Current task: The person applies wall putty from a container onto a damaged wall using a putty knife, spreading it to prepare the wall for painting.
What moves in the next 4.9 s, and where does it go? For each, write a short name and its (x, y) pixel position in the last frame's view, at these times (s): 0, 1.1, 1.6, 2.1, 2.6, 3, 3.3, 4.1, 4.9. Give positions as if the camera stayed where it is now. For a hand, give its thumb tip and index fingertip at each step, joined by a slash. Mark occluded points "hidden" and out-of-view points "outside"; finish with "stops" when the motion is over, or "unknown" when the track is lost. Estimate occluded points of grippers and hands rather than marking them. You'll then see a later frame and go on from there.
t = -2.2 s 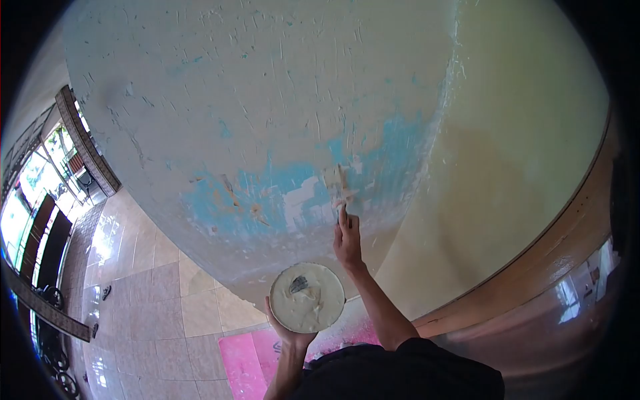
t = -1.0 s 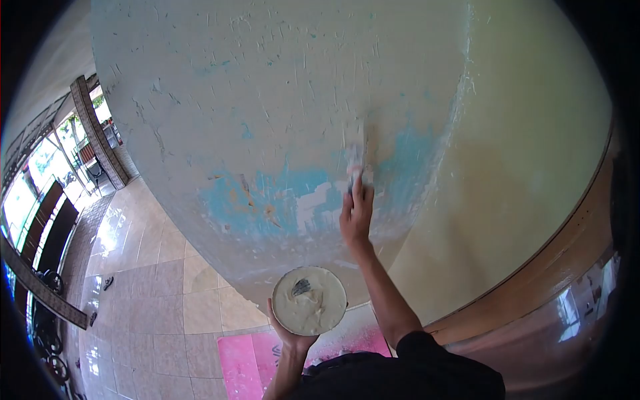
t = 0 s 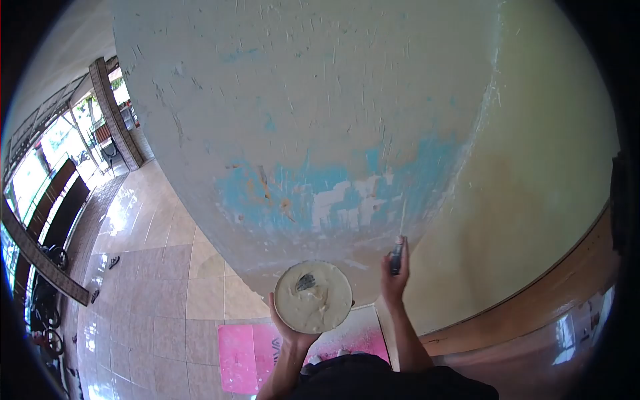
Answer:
round putty container: (313, 297) (329, 299) (321, 300) (307, 294) (294, 288) (292, 278) (290, 280) (273, 290) (265, 294)
putty knife with dark handle: (401, 237) (375, 304) (358, 308) (343, 306) (338, 285) (333, 270) (333, 195) (317, 178) (299, 172)
left hand: (270, 295)/(302, 277) (285, 292)/(322, 277) (278, 292)/(316, 278) unknown
right hand: (388, 255)/(403, 236) (401, 303)/(397, 299) (380, 305)/(375, 303) (362, 305)/(352, 311) (355, 293)/(340, 300) (351, 277)/(335, 288) (330, 222)/(332, 211) (309, 198)/(319, 187) (296, 200)/(306, 179)

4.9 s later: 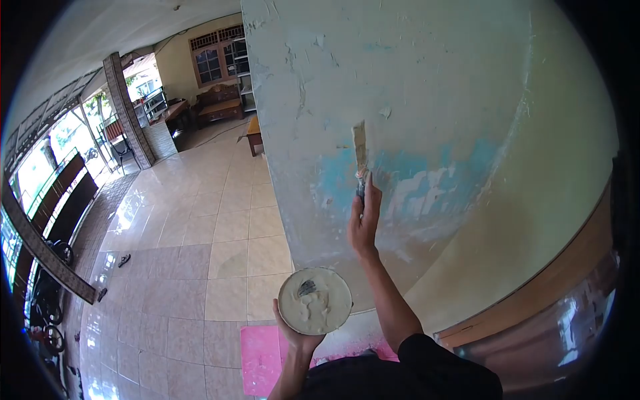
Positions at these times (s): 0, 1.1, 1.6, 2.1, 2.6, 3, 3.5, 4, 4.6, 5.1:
putty knife with dark handle: (361, 167) (348, 183) (345, 174) (343, 164) (345, 163) (347, 187) (345, 189) (344, 211) (370, 307) (391, 180)
right hand: (357, 197)/(368, 174) (341, 210)/(352, 188) (338, 205)/(348, 182) (336, 200)/(347, 175) (338, 196)/(350, 171) (340, 213)/(351, 189) (340, 215)/(350, 192) (343, 237)/(351, 216) (394, 305)/(388, 302) (387, 209)/(394, 189)

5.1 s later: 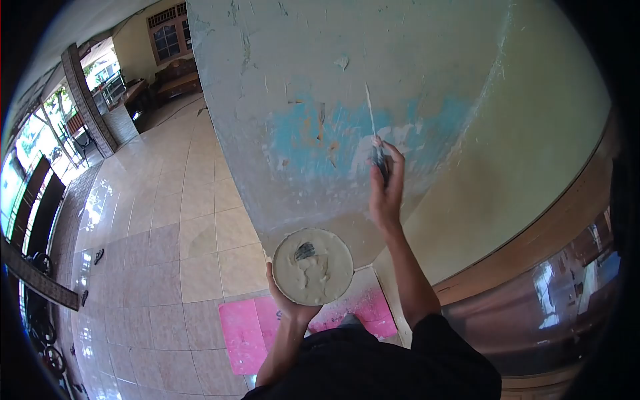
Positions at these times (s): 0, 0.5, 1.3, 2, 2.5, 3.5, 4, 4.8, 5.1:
putty knife with dark handle: (375, 135) (365, 102) (373, 92) (361, 129) (363, 125) (371, 104) (375, 113) (360, 131) (407, 203)
right hand: (372, 164)/(379, 144) (357, 133)/(372, 107) (365, 127)/(379, 102) (357, 152)/(368, 129) (357, 149)/(368, 125) (365, 133)/(376, 110) (368, 139)/(381, 118) (357, 157)/(365, 136) (406, 230)/(409, 211)

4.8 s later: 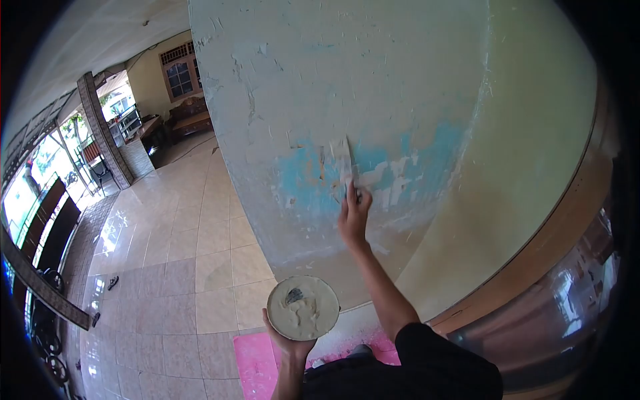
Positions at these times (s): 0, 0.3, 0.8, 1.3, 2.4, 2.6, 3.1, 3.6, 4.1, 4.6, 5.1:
round putty container: (303, 309) (305, 306) (310, 307) (314, 308) (336, 298) (339, 296) (342, 290) (336, 289) (329, 294) (323, 299) (320, 302)
putty knife with dark handle: (347, 176) (393, 245) (348, 317) (338, 321) (380, 300) (403, 273) (415, 178) (365, 185) (362, 207) (362, 189) (369, 203)
left hand: (263, 312)/(290, 291) (262, 310)/(290, 289) (264, 300)/(299, 286) (272, 301)/(309, 290) unknown
right hand: (346, 201)/(352, 180) (392, 271)/(396, 252) (370, 323)/(367, 314) (358, 321)/(356, 316) (396, 304)/(384, 311) (417, 281)/(401, 284) (411, 201)/(414, 189) (364, 206)/(374, 194) (359, 224)/(368, 211) (359, 212)/(370, 193) (360, 224)/(375, 205)

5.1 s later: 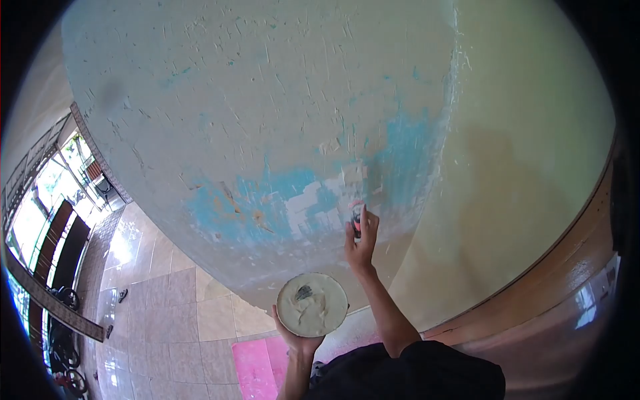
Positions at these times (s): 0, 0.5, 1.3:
putty knife with dark handle: (356, 200) (348, 208) (338, 193)
right hand: (349, 223)/(362, 202) (343, 229)/(353, 209) (332, 224)/(337, 202)

